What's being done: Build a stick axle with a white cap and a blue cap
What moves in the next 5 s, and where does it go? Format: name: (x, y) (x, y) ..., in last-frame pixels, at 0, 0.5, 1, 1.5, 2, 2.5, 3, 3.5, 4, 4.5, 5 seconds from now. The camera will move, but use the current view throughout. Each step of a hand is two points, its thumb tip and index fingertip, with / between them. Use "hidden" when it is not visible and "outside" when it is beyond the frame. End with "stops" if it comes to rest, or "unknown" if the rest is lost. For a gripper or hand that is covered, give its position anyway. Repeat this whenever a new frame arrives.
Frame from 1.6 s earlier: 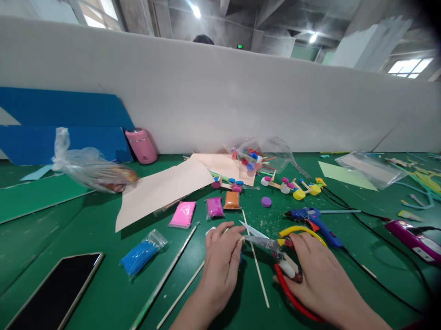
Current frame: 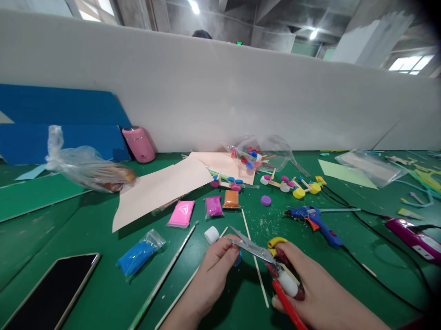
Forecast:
red and yellow handled scissors: (276, 265) (275, 265) (276, 266) (276, 267) (276, 271) (277, 266) (279, 269) (279, 271) (277, 274) (291, 250) (295, 251)
short wooden stick piece: hidden hidden hidden hidden hidden (239, 244) hidden hidden hidden (229, 233) hidden
left hand: (241, 245)/(246, 252) (241, 246)/(245, 253) (242, 247)/(248, 254) (241, 247)/(248, 254) (242, 249)/(248, 258) (240, 244)/(247, 259) (240, 246)/(244, 259) (242, 248)/(245, 261) (241, 248)/(247, 260) (231, 236)/(235, 237) (216, 236)/(220, 231)
right hand: (280, 294)/(275, 270) (278, 296)/(276, 273) (279, 297)/(277, 273) (277, 298)/(277, 276) (275, 302)/(280, 283) (271, 283)/(277, 275) (280, 296)/(281, 275) (280, 301)/(281, 281) (276, 302)/(280, 285) (291, 258)/(291, 250) (300, 255)/(295, 243)

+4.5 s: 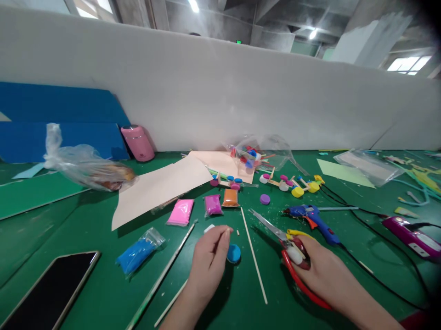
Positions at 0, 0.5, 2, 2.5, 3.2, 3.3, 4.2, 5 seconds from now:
short wooden stick piece: (228, 231) hidden (212, 216) (230, 238) (218, 229) (214, 225) (211, 224) hidden
long wooden stick: (254, 256) (254, 256) (254, 256) (261, 253) (234, 261) (224, 263) (208, 265) (216, 267)
left hand: (230, 234)/(234, 235) (215, 234)/(219, 229) (215, 219)/(218, 225) (231, 243)/(234, 252) (222, 233)/(225, 235) (220, 229)/(223, 232) (215, 227)/(215, 230) (224, 233)/(231, 240)
right hand: (290, 255)/(289, 248) (298, 253)/(293, 240) (297, 278)/(292, 277) (254, 233)/(250, 232) (232, 241)/(227, 231) (221, 249)/(220, 249) (236, 232)/(231, 245) (241, 220)/(238, 226)

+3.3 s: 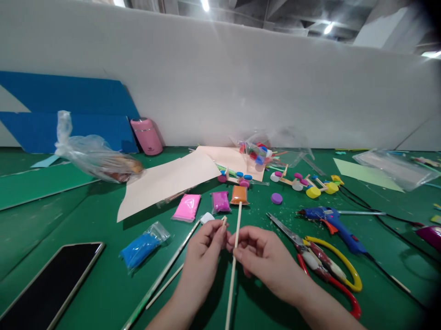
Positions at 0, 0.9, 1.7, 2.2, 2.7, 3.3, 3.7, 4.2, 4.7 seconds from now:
short wooden stick piece: (223, 223) (220, 221) hidden hidden hidden hidden hidden (226, 235) (215, 241)
long wooden stick: (234, 266) (216, 267) (225, 270) (226, 269) (225, 270) (224, 269) (224, 270) (219, 277) (215, 279)
left hand: (229, 227)/(233, 231) (224, 224)/(223, 228) (234, 232)/(242, 241) (233, 232)/(241, 240) (234, 232)/(242, 241) (233, 232)/(240, 241) (233, 232)/(240, 240) (239, 233)/(245, 241) (237, 235)/(231, 254)
right hand: (231, 250)/(229, 249) (248, 232)/(241, 246) (253, 218)/(250, 225) (252, 219)/(249, 211) (260, 212)/(259, 229) (250, 226)/(249, 226) (256, 217)/(243, 221) (243, 245)/(240, 215) (236, 249)/(235, 219)

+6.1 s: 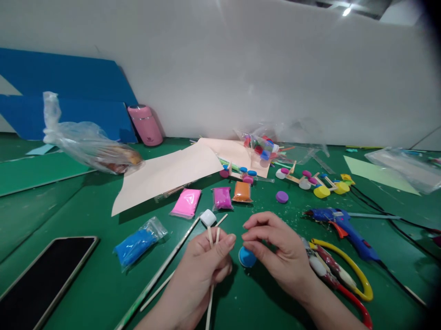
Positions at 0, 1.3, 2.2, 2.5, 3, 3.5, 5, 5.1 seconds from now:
short wooden stick piece: (211, 239) (226, 252) (214, 239) (224, 239) (231, 246) (238, 243) (237, 233) (237, 233)
long wooden stick: (212, 284) (220, 301) (218, 283) (225, 292) (233, 299) (221, 286) (221, 281) (221, 281)
left hand: (235, 231)/(225, 252) (248, 249)/(236, 272) (241, 244)/(236, 240) (239, 242)/(240, 253) (247, 251)/(257, 272) (241, 237)/(235, 256) stops
right hand: (249, 244)/(241, 243) (243, 275)/(232, 234) (242, 232)/(235, 224) (234, 233)/(225, 232) (234, 242)/(229, 244) (244, 229)/(242, 236) (238, 235)/(239, 241) (238, 235)/(239, 239)

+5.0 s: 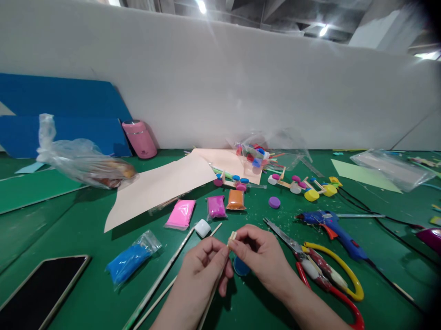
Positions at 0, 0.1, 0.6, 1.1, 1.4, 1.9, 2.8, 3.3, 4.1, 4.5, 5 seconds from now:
short wooden stick piece: (230, 241) (230, 241) (230, 241) (230, 241) (231, 241) (230, 247) (238, 247) (239, 245) (227, 242) (223, 236) (223, 236)
long wooden stick: (214, 291) (214, 290) (215, 290) (214, 290) (215, 290) (213, 296) (222, 291) (222, 289) (198, 284) (202, 287) (205, 281)
left hand: (232, 244)/(229, 262) (233, 245)/(229, 262) (232, 246)/(229, 263) (234, 246)/(230, 262) (233, 245)/(229, 261) (236, 247)/(230, 264) (235, 254)/(249, 268) (235, 253)/(248, 270) (219, 237)/(223, 244) (221, 238)/(227, 243) (223, 238)/(228, 249)
right hand: (231, 243)/(233, 249) (231, 243)/(232, 247) (231, 244)/(232, 248) (231, 244)/(232, 249) (231, 244)/(232, 249) (233, 239)/(233, 250) (243, 227)/(248, 240) (243, 227)/(247, 241) (236, 231)/(232, 238) (286, 237)/(277, 228) (337, 291)/(321, 263)

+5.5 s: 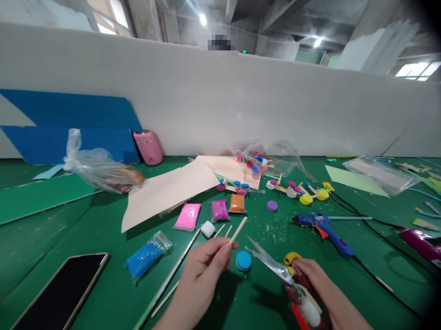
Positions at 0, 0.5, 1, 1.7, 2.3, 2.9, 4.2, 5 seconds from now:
red and yellow handled scissors: (292, 284) (274, 285) (273, 283) (272, 285) (274, 289) (270, 282) (271, 283) (272, 286)
long wooden stick: (212, 263) (225, 256) (228, 257) (227, 257) stops
left hand: (231, 246)/(239, 248) (234, 262)/(246, 264) (234, 261)/(246, 268) (235, 260)/(241, 273) (235, 263)/(243, 274) (236, 258)/(243, 268) (236, 257)/(238, 270) (237, 255)/(235, 273)
right hand: (300, 318)/(288, 265) (277, 326)/(273, 262) (277, 323)/(270, 261) (271, 326)/(268, 267) (273, 312)/(274, 293) (270, 297)/(268, 285) (270, 301)/(267, 288) (271, 302)/(270, 292)

